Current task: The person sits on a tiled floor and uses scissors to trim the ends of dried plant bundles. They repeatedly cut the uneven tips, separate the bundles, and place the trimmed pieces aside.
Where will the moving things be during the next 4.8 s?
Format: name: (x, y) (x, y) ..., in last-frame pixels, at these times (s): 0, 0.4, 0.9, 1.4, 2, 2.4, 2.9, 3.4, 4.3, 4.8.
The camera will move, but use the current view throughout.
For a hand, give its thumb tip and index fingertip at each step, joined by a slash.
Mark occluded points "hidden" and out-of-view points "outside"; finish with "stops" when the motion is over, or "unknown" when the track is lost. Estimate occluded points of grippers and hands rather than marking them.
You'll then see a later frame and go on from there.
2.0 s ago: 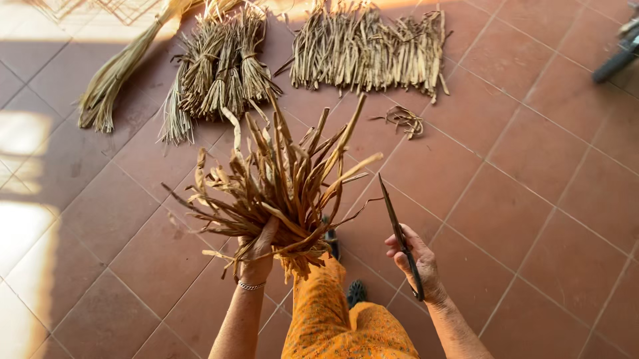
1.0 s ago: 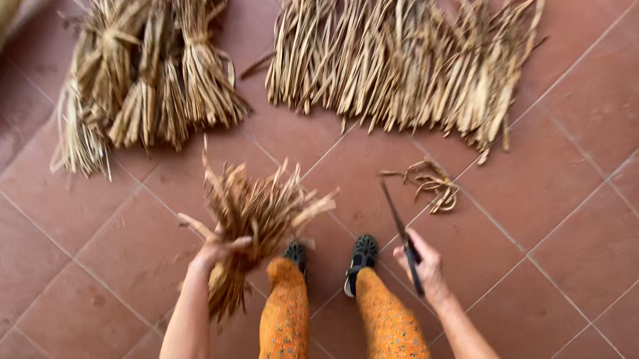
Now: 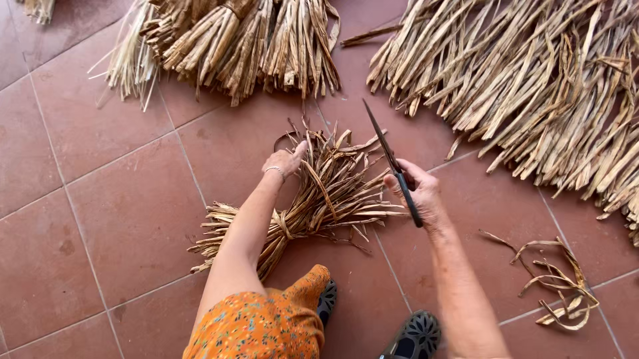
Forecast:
bundle of dried brown stalks: (298, 207) (288, 211) (290, 214) (290, 221) (289, 222) (295, 220) (289, 212) (283, 207) (287, 215) (289, 214)
black-handled scissors: (397, 172) (390, 185) (374, 192) (353, 189) (359, 193) (353, 194) (413, 184) (387, 190) (352, 198) (364, 194)
left hand: (306, 142)/(286, 159) (312, 136)/(308, 133) (305, 147)/(306, 140) (316, 154)/(316, 147) (307, 146)/(310, 138) (322, 152)/(319, 154) (322, 170)/(284, 148) (290, 159)/(291, 152) (287, 169)/(299, 165) (285, 167)/(303, 163)
right hand: (384, 176)/(391, 158) (381, 190)/(390, 171) (361, 207)/(372, 175) (340, 208)/(359, 174) (344, 208)/(360, 173) (339, 212)/(357, 176) (402, 183)/(408, 171) (383, 201)/(385, 176) (337, 217)/(351, 186) (355, 205)/(358, 186)

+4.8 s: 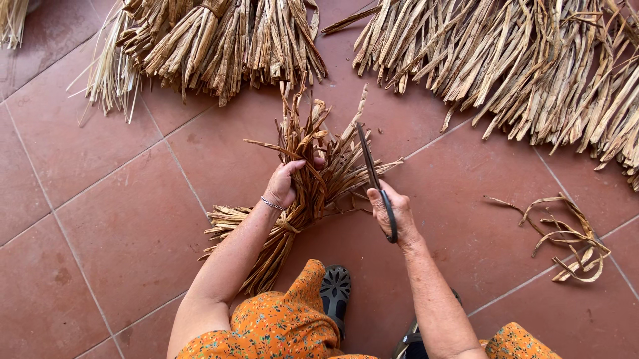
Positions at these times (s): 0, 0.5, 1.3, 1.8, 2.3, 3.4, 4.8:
black-handled scissors: (375, 183) (372, 179) (381, 178) (378, 177) (377, 179) (383, 171) (376, 188)
left hand: (300, 161)/(317, 157) (311, 168)/(323, 163) (317, 172)/(322, 167) (321, 174)/(323, 168) (313, 169)/(322, 165) (320, 170)/(325, 169) (302, 154)/(309, 153)
right hand: (367, 192)/(369, 179) (369, 188)/(366, 174) (371, 186)/(378, 166) (372, 185)/(379, 167) (371, 195)/(379, 170) (378, 179)/(381, 162) (366, 196)/(374, 172)

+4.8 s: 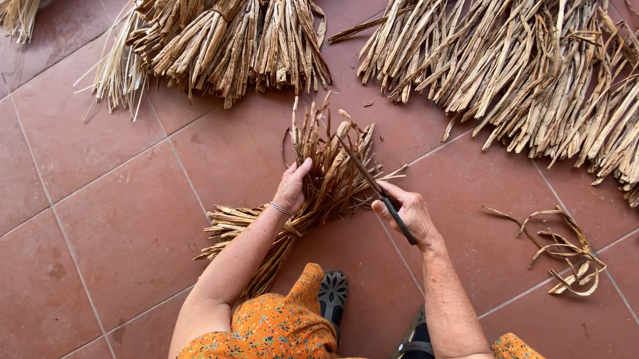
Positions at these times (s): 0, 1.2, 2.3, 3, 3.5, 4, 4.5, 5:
black-handled scissors: (381, 194) (360, 189) (355, 190) (379, 195) (376, 191) (377, 194) (351, 209) (347, 202)
left hand: (309, 160)/(316, 158) (316, 165)/(318, 160) (316, 168)/(317, 165) (308, 172)/(325, 167) (307, 160)/(297, 155) (330, 160)/(329, 157) (313, 156)/(313, 157) (299, 159)/(299, 152)
right hand: (372, 202)/(379, 180) (357, 198)/(361, 181) (359, 196)/(349, 189) (368, 212)/(380, 189) (373, 197)/(374, 204) (373, 198)/(372, 189) (370, 199)/(339, 216) (354, 195)/(337, 210)

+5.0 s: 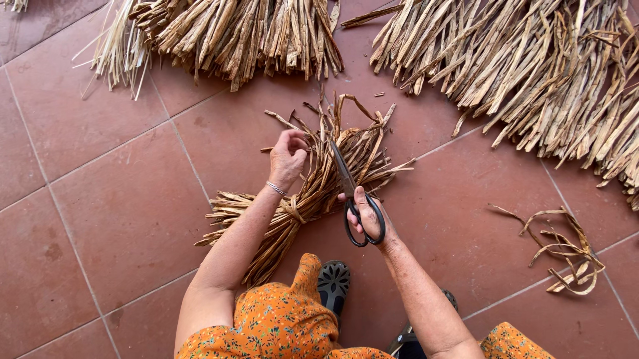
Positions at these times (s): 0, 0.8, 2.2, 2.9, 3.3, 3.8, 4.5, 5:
bundle of dried brown stalks: (312, 189) (316, 194) (320, 201) (306, 179) (295, 175) (282, 170) (277, 164) (277, 169)
black-handled scissors: (351, 192) (374, 190) (374, 192) (434, 168) (415, 174) (364, 189) (351, 194) (351, 190)
dried stalk binding strip: (293, 211) (293, 211) (293, 211) (296, 201) (297, 197) (286, 192) stops
left hand: (304, 147)/(303, 139) (338, 138)/(335, 133) (346, 149)/(344, 145) (327, 196)/(301, 156) (299, 163)/(298, 157) (273, 152)/(277, 149) (257, 143)/(265, 143) (263, 146)/(270, 147)
right hand: (360, 186)/(341, 200) (369, 200)/(372, 183) (360, 195)/(371, 178) (440, 169)/(425, 162) (417, 175)/(403, 172) (363, 192)/(359, 192) (345, 209)/(351, 185) (341, 205)/(352, 177)

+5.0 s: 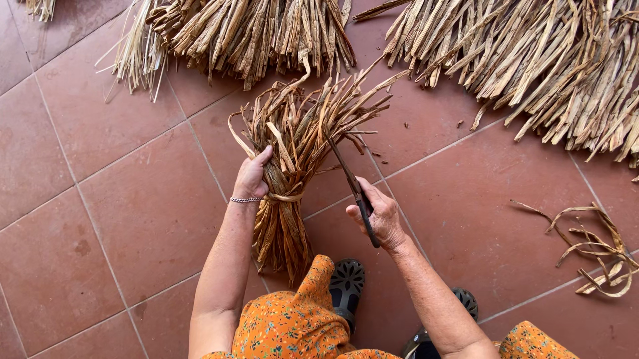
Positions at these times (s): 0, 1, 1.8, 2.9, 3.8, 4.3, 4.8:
bundle of dried brown stalks: (284, 170) (283, 170) (285, 171) (283, 174) (282, 173) (285, 174) (299, 172)
black-handled scissors: (356, 191) (368, 183) (366, 185) (360, 179) (370, 176) (378, 174) (359, 190)
dried stalk binding strip: (285, 197) (284, 198) (285, 199) (284, 201) (282, 201) (286, 203) (299, 197)
left hand: (268, 146)/(276, 147) (259, 147)/(270, 146) (261, 149)/(270, 150) (260, 151)/(269, 150) (256, 151)/(268, 148) (261, 152)/(272, 149) (286, 158)/(287, 150)
right hand: (346, 207)/(357, 177) (358, 193)/(367, 174) (360, 192)/(361, 175) (367, 180)/(348, 179) (381, 175)/(356, 176) (390, 169)/(362, 177) (360, 194)/(353, 197)

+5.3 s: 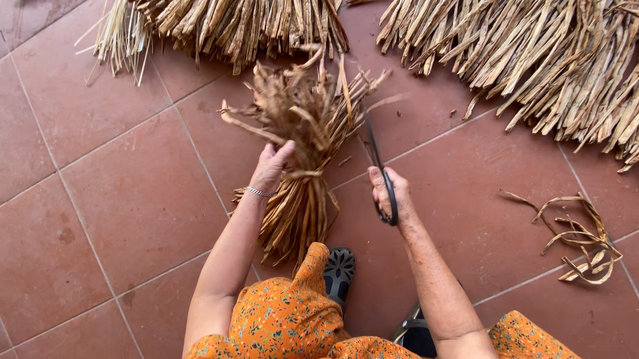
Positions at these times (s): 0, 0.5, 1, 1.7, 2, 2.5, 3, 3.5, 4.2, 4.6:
bundle of dried brown stalks: (302, 155) (309, 154) (318, 153) (321, 151) (333, 162) (328, 159) (332, 156) (331, 160) (222, 155) (206, 158)
black-handled scissors: (380, 170) (405, 166) (415, 173) stops
dried stalk binding strip: (305, 174) (309, 162) (317, 164) (313, 171) (340, 174) (327, 169) (336, 166) (334, 163) (254, 163) (524, 216)
left hand: (288, 143)/(285, 142) (314, 182)/(293, 154) (314, 177)/(312, 162) (321, 186)/(308, 156) (330, 187)/(314, 151) (331, 187)/(312, 154) (328, 182)/(311, 153) (334, 183)/(330, 167) (233, 159)/(221, 145) (215, 169)/(172, 156)
right hand: (372, 170)/(370, 180) (398, 183)/(415, 163) (379, 177)/(386, 170) (321, 171)/(326, 175) (359, 157)/(360, 156) (345, 168)/(352, 165) (373, 165)/(368, 164) (349, 170)/(325, 169) (292, 201)/(292, 189) (442, 205)/(442, 194)

